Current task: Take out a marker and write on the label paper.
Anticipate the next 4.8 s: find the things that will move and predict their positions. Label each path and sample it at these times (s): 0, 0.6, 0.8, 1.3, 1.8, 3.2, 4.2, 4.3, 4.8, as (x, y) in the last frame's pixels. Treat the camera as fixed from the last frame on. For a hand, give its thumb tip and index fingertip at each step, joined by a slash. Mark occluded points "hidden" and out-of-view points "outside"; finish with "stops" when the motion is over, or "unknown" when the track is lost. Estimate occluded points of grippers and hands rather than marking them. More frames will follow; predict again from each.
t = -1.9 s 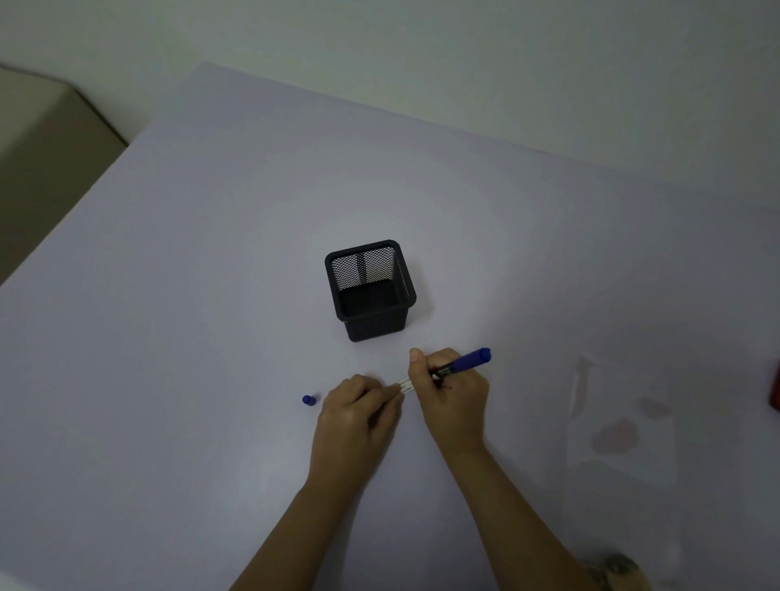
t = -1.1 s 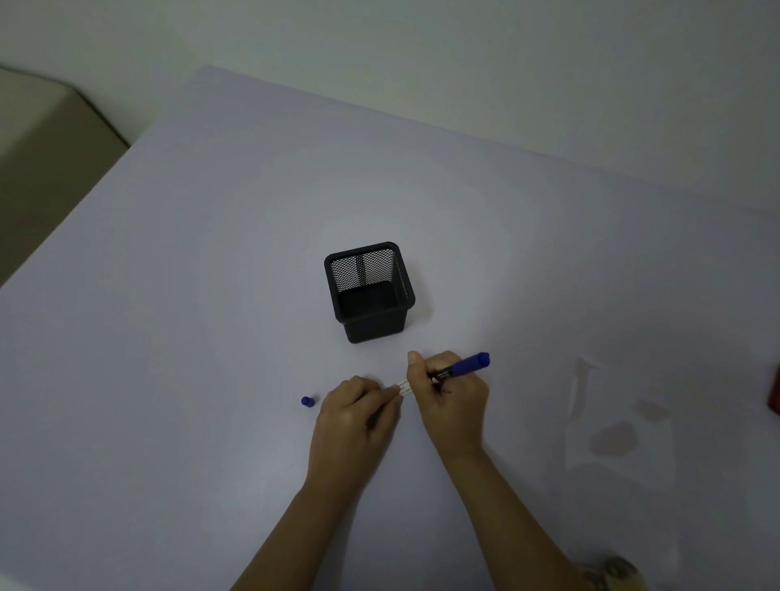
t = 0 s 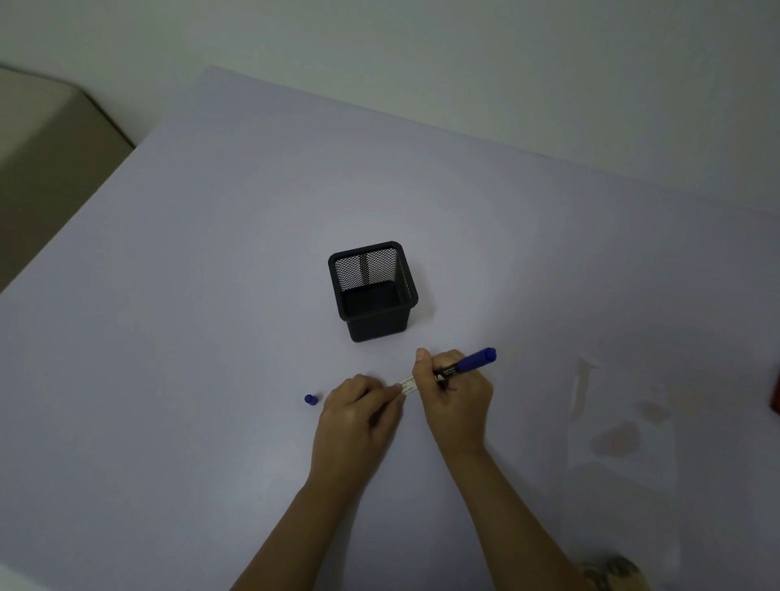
blue marker: (461, 366) (459, 368) (461, 371) (465, 371) (461, 376) (461, 374) (468, 366) (479, 358) (510, 356)
left hand: (401, 397)/(397, 389) (401, 397)/(396, 391) (401, 396)/(397, 390) (401, 397)/(397, 389) (402, 397)/(397, 390) (401, 397)/(396, 391) (402, 396)/(397, 389) (401, 396)/(397, 389) (380, 384)/(381, 380)
right hand: (425, 351)/(422, 374) (424, 351)/(423, 376) (425, 353)/(425, 378) (429, 351)/(428, 378) (426, 354)/(426, 379) (426, 353)/(426, 377) (429, 345)/(425, 368) (436, 340)/(431, 367) (504, 341)/(477, 346)

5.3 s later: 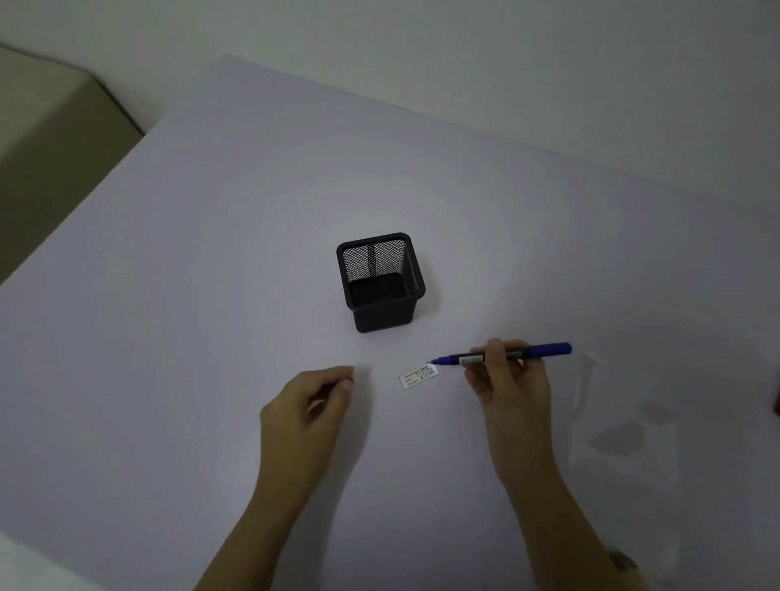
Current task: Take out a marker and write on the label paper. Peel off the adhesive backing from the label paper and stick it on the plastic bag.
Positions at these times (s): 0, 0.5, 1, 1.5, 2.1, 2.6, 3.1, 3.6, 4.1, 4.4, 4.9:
blue marker: (502, 355) (490, 350) (473, 351) (438, 234) (390, 267) stops
small blue marker cap: (352, 376) (397, 362) (399, 366) (370, 274) hidden hidden hidden hidden hidden hidden hidden
white printed label: (419, 377) (419, 377) (419, 377) (419, 377) (419, 377) (417, 382) (428, 370) (437, 376) (446, 383) (452, 392) (461, 421)
left hand: (338, 383)/(348, 369) (382, 358)/(395, 351) (385, 359)/(400, 357) (332, 264)/(318, 233) (323, 331)/(319, 312) (408, 385)/(404, 375) (403, 374)/(403, 350) (411, 384)/(404, 348) (419, 380)/(418, 361) (417, 370)/(432, 368) (447, 382)/(452, 375)
right hand: (495, 345)/(496, 343) (496, 348)/(484, 332) (455, 353)/(463, 339) (447, 208)/(450, 187) (459, 306)/(464, 278) (432, 385)/(431, 377) (442, 377)/(445, 364) (448, 379)/(451, 364) (457, 385)/(459, 370) (473, 386)/(468, 368) (460, 396)/(452, 375)

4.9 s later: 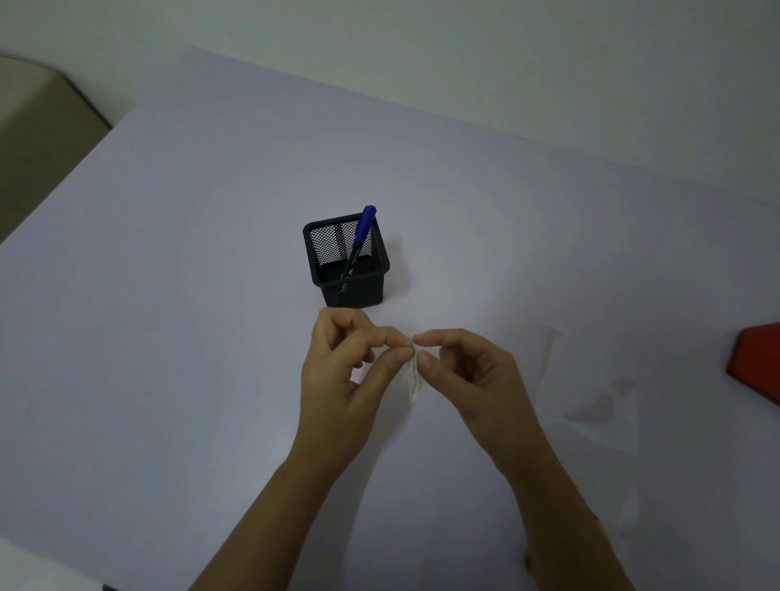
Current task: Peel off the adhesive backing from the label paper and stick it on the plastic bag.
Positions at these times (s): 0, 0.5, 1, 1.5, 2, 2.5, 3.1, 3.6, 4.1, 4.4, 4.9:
white printed label: (413, 375) (407, 363) (337, 333) (557, 370) (602, 419) (597, 424) (594, 425) (589, 424) (592, 426) (604, 424) (583, 376)
clear plastic bag of dried herbs: (591, 448) (591, 448) (591, 448) (591, 448) (591, 448) (591, 448) (591, 448) (591, 448) (591, 448) (591, 448) (572, 419)
left hand: (405, 344)/(408, 337) (399, 338)/(400, 334) (313, 331)/(323, 330) (524, 363)/(533, 366) (577, 403)/(583, 409) (579, 406)/(583, 413) (577, 432)/(567, 413) (568, 435)/(561, 406) (565, 434)/(566, 403) (568, 434)/(540, 387) (548, 456)/(513, 394)
right hand: (417, 357)/(410, 339) (406, 350)/(415, 349) (396, 353)/(405, 342) (590, 426)/(606, 403) (601, 447)/(628, 414) (613, 449)/(605, 429) (613, 450)/(604, 422) (615, 450)/(608, 415) (613, 449)/(609, 408) (651, 475)/(671, 443) (585, 481)/(623, 444)

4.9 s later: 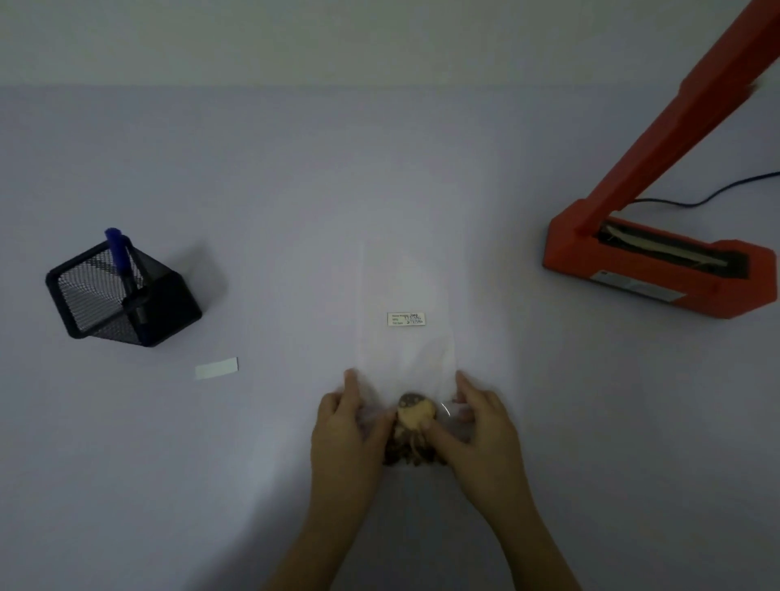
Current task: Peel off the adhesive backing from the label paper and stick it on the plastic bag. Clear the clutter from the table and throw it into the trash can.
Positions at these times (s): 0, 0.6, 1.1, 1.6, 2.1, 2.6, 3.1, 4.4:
blue marker: (127, 275) (127, 275) (127, 275) (135, 262) (288, 80) (295, 38) (294, 48) (294, 48)
white printed label: (407, 319) (384, 156) (385, 132) (384, 140) stops
white label backing strip: (217, 368) (217, 368) (217, 368) (217, 368) (217, 368) (217, 368) (217, 368) outside
clear plastic bag of dried herbs: (408, 362) (386, 193) (385, 169) (382, 186) stops
black mesh pen holder: (123, 294) (123, 294) (123, 294) (132, 278) (280, 100) (287, 66) (284, 74) (284, 74)
left hand: (389, 406)/(350, 359) (365, 214)/(333, 193) (354, 189)/(314, 161) (177, 276)/(63, 250) (312, 109)/(245, 53) (325, 71)/(249, 17) (243, 241)/(249, 222) outside
right hand: (421, 417)/(456, 368) (394, 219)/(428, 191) (396, 202)/(421, 177) (302, 302)/(322, 262) (314, 298)/(337, 256) (307, 301)/(331, 255) (311, 295)/(335, 250) outside

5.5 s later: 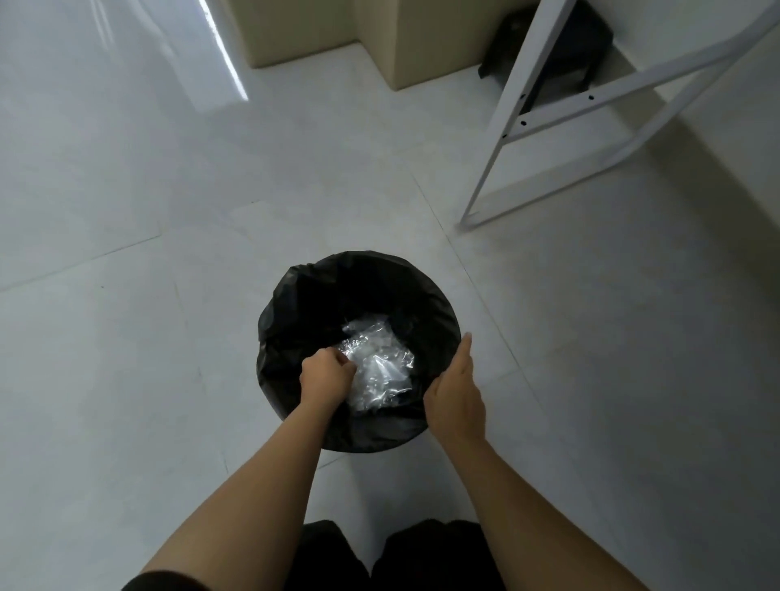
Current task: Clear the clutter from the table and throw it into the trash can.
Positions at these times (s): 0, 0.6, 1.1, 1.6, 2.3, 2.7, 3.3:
left hand: (345, 363)/(343, 366) (321, 240)/(323, 220) unknown
right hand: (439, 372)/(470, 333) (596, 284)/(625, 206) unknown

